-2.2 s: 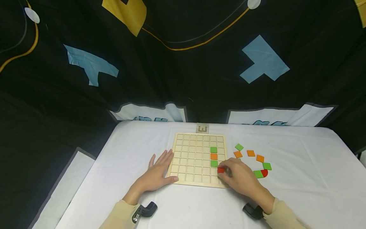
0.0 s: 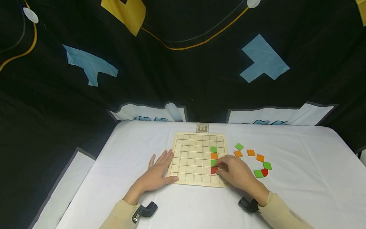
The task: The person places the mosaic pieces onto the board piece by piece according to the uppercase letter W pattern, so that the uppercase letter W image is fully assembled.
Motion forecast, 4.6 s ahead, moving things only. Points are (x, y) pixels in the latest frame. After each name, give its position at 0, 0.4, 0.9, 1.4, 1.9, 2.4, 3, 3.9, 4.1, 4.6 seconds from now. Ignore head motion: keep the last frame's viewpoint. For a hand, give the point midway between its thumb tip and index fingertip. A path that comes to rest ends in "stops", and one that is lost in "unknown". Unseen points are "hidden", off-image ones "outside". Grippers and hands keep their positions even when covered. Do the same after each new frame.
green square tile: (258, 173) (258, 173) (258, 173) (258, 173) (258, 173) (258, 174) (257, 172) (250, 171) (246, 171) (232, 170)
right hand: (212, 168) (221, 168) (237, 167) (248, 171) (253, 173) (253, 174) (252, 172) (246, 172) (242, 171) (227, 170)

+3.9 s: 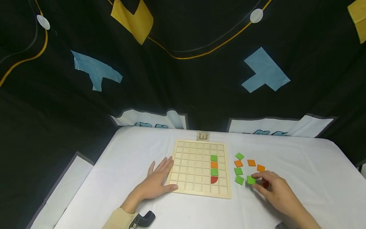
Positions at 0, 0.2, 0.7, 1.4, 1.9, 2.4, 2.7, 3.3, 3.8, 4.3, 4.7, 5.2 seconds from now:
green square tile: (251, 180) (247, 180) (232, 178) (217, 177) (208, 176) (206, 178) stops
right hand: (247, 181) (243, 181) (227, 179) (213, 178) (205, 177) (202, 178) (202, 178) (203, 179) (202, 179) (205, 179) (214, 176) (229, 173)

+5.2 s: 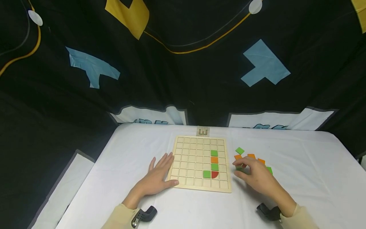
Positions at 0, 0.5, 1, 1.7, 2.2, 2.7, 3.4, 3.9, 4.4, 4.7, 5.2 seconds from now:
orange square tile: (261, 162) (261, 162) (261, 162) (261, 162) (261, 162) (262, 161) (259, 159) (252, 158) (242, 161) (235, 163) (227, 165)
right hand: (229, 168) (243, 164) (253, 160) (256, 161) (257, 163) (257, 162) (255, 160) (248, 159) (237, 162) (231, 163) (222, 166)

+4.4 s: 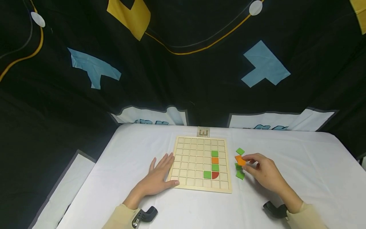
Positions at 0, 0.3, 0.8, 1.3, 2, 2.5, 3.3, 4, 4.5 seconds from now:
orange square tile: (242, 162) (235, 164) (227, 165) (218, 168) (206, 173) (203, 173) (200, 174) stops
right hand: (237, 162) (231, 164) (223, 166) (213, 168) (202, 173) (198, 173) (196, 173) (196, 173) (202, 170)

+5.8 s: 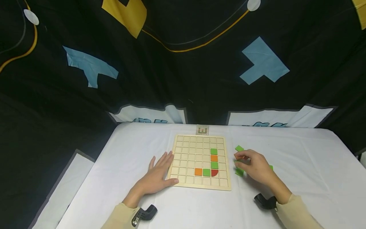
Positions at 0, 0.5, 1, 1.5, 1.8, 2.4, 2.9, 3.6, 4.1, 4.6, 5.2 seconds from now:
green square tile: (239, 172) (239, 172) (239, 172) (239, 172) (240, 172) (240, 172) (239, 170) (233, 164) (226, 162) (216, 162) (206, 164)
right hand: (230, 159) (233, 166) (234, 171) (235, 172) (235, 173) (235, 173) (235, 171) (230, 165) (222, 162) (212, 162) (202, 164)

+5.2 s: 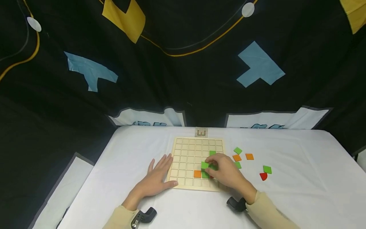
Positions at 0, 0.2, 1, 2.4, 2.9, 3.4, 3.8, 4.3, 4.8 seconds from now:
right hand: (201, 166) (199, 166) (195, 165) (194, 165) (203, 158) (217, 154) (229, 153) (238, 150) (243, 153)

